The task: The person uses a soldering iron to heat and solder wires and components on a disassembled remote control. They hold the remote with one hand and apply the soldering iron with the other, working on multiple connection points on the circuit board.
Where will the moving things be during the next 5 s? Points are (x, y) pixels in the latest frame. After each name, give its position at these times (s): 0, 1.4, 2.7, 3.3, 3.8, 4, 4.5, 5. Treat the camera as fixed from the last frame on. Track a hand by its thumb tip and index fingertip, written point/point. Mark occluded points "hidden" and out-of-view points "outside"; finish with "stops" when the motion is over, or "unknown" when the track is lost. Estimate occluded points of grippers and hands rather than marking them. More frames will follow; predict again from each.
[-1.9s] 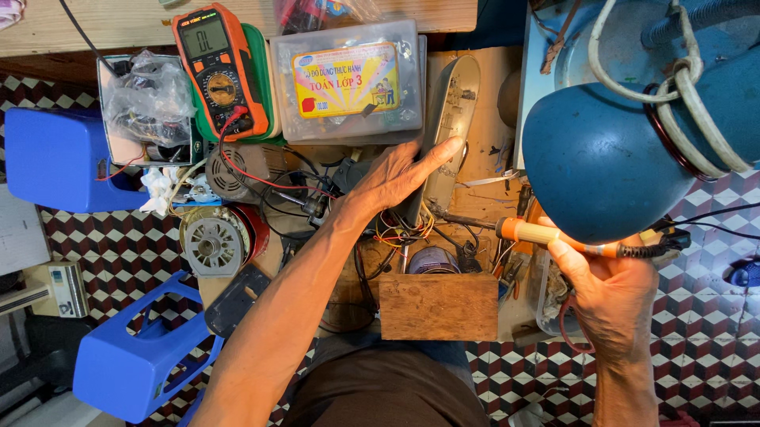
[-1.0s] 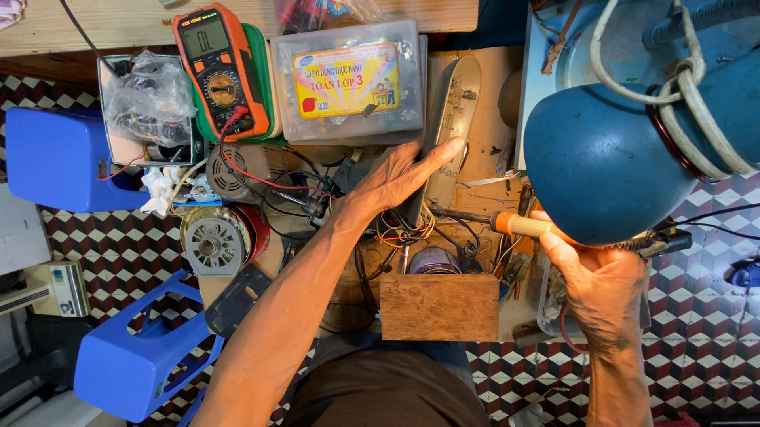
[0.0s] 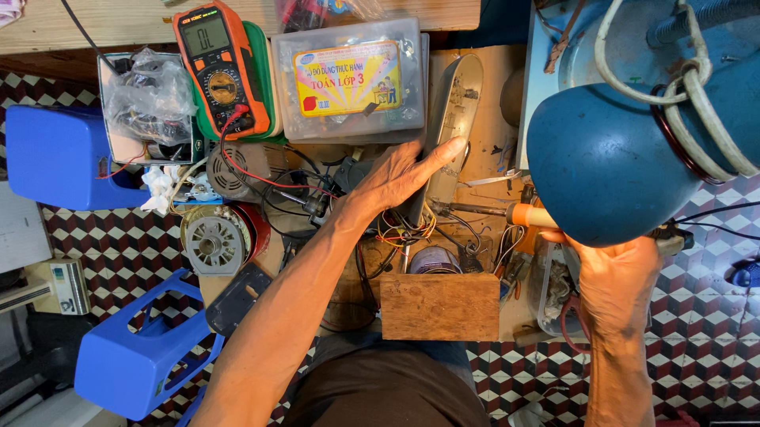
orange-handled soldering iron: (540, 217) (540, 218) (551, 216) (555, 219) (554, 223) (561, 226) (563, 242) (544, 241)
beige and grey plastic device housing with wires: (448, 141) (447, 141) (455, 130) (458, 130) (457, 131) (456, 131) (431, 115) (423, 110)
left hand: (457, 146)/(453, 138) (457, 148)/(452, 141) (472, 135)/(466, 145) (471, 135)/(464, 145) (468, 138)/(460, 151) (466, 142)/(456, 149) (442, 218)/(412, 129) (411, 191)/(398, 163)
right hand: (565, 219)/(565, 202) (582, 211)/(576, 200) (576, 209)/(570, 214) (585, 211)/(584, 210) (583, 217)/(585, 219) (595, 222)/(604, 228) (600, 250)/(603, 252) (576, 250)/(578, 251)

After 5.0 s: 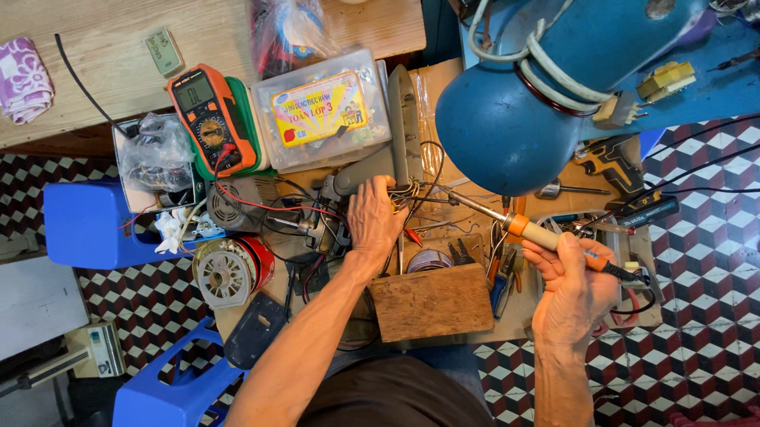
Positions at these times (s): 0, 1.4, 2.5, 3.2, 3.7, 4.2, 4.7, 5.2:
orange-handled soldering iron: (538, 235) (557, 254) (504, 250) (507, 260) (516, 250) (507, 241) (501, 240) (498, 239)
beige and grey plastic device housing with wires: (405, 133) (397, 129) (364, 138) (375, 149) (396, 141) (399, 143) (395, 145) (393, 146)
left hand: (407, 209)/(389, 185) (415, 193)/(416, 195) (377, 231)/(374, 236) (381, 257)/(373, 259) (405, 251)/(399, 251) (404, 254)/(396, 255) (401, 257)/(393, 256) (398, 258)/(391, 257)
right hand: (570, 238)/(574, 239) (589, 264)/(587, 263) (529, 268)/(538, 255) (534, 284)/(535, 279) (547, 272)/(546, 272) (543, 267)/(538, 265) (533, 264)/(528, 260) (530, 258)/(527, 260)

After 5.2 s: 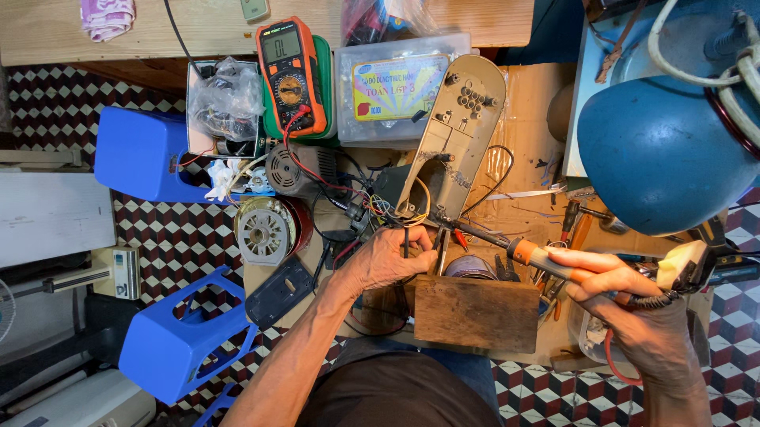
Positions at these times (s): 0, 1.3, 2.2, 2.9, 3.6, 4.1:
right hand: (578, 291)/(575, 291) (584, 299)/(583, 299) (590, 299)/(586, 302) (584, 297)/(581, 296) (585, 298)/(585, 294) (586, 296)/(588, 291)

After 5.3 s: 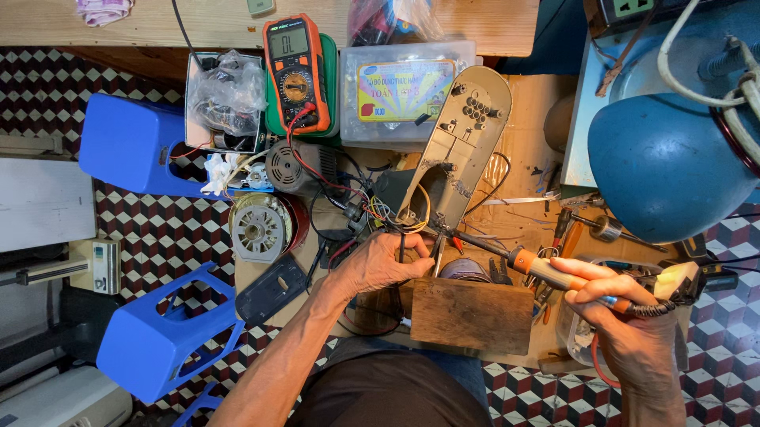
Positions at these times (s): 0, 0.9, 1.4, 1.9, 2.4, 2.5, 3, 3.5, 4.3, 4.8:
orange-handled soldering iron: (547, 273) (554, 274) (550, 270) (548, 270) (551, 273) (551, 271) (557, 275) (602, 255) (602, 192) (552, 153)
beige and grey plastic device housing with wires: (461, 149) (460, 149) (462, 149) (461, 148) (462, 149) (462, 149) (464, 148) (490, 135) (508, 123) (499, 123)
left hand: (430, 265)/(422, 264) (431, 265)/(423, 263) (432, 265)/(423, 263) (431, 264)/(422, 262) (432, 264)/(424, 261) (432, 263)/(423, 262) (434, 263)/(427, 261) (471, 247)/(464, 243) (489, 231)/(483, 227) (484, 233)/(477, 234)
right hand: (576, 301)/(579, 295) (589, 304)/(590, 299) (581, 301)/(583, 293) (578, 299)/(580, 294) (578, 301)/(581, 296) (580, 300)/(584, 294) (587, 299)/(591, 298) (629, 265)/(651, 260) (589, 194)/(615, 174) (537, 152)/(559, 135)

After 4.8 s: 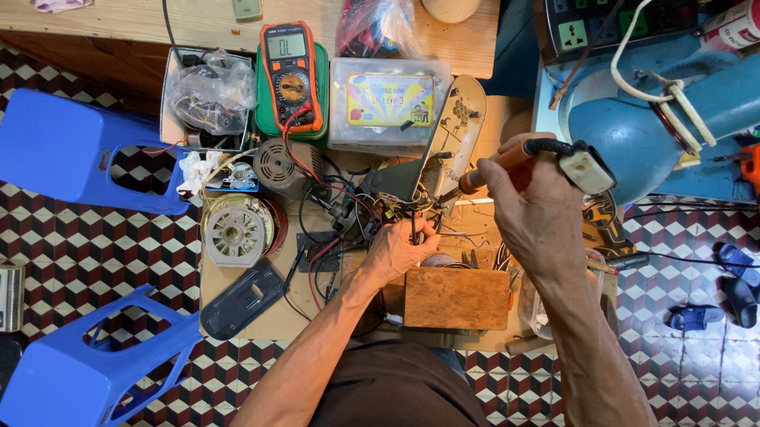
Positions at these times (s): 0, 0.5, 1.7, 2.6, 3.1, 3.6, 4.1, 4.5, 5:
orange-handled soldering iron: (499, 166) (479, 164) (475, 155) (482, 179) (495, 188) (531, 271) (499, 272) (497, 266) (489, 259)
beige and grey plastic device housing with wires: (448, 145) (445, 143) (443, 139) (445, 139) (446, 140) (429, 154) (410, 151) (416, 144) (434, 142)
left hand: (438, 240)/(431, 242) (435, 238)/(429, 238) (430, 237)/(424, 237) (432, 237)/(425, 237) (432, 236)/(426, 238) (412, 248)/(406, 245) (401, 244)/(393, 245) (411, 233)/(403, 230) (428, 232)/(421, 229)
right hand: (487, 165)/(503, 152) (461, 170)/(478, 160) (454, 175)/(465, 164) (458, 196)/(471, 180) (476, 194)/(486, 181) (564, 274)/(560, 274) (525, 272)/(517, 274) (508, 287)/(515, 277) (499, 277)/(508, 265)

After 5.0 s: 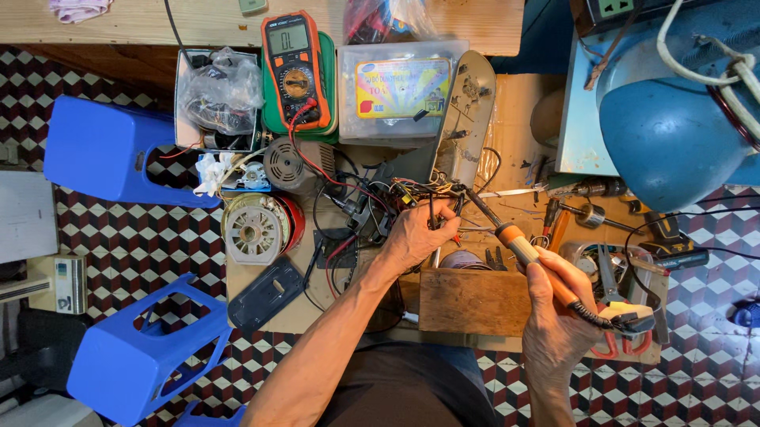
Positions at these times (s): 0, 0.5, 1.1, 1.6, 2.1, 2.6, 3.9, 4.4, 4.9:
orange-handled soldering iron: (524, 251) (526, 254) (527, 254) (527, 256) (531, 260) (536, 264) (523, 270) (520, 273) (532, 279)
beige and grey plastic device housing with wires: (462, 125) (463, 125) (459, 125) (459, 126) (458, 126) (445, 137) (433, 144) stops
left hand: (457, 222)/(450, 218) (456, 223)/(449, 224) (454, 224)/(446, 223) (452, 224)/(444, 224) (451, 227)/(446, 220) (435, 238)/(428, 235) (422, 244)/(414, 242) (421, 246)/(415, 243) (426, 244)/(423, 230)
right hand: (535, 272)/(546, 258) (538, 277)/(548, 262) (540, 277)/(549, 262) (546, 276)/(552, 261) (550, 277)/(554, 264) (569, 269)/(560, 271) (558, 274)/(544, 278) (554, 278)/(542, 280) (566, 288)/(558, 287)

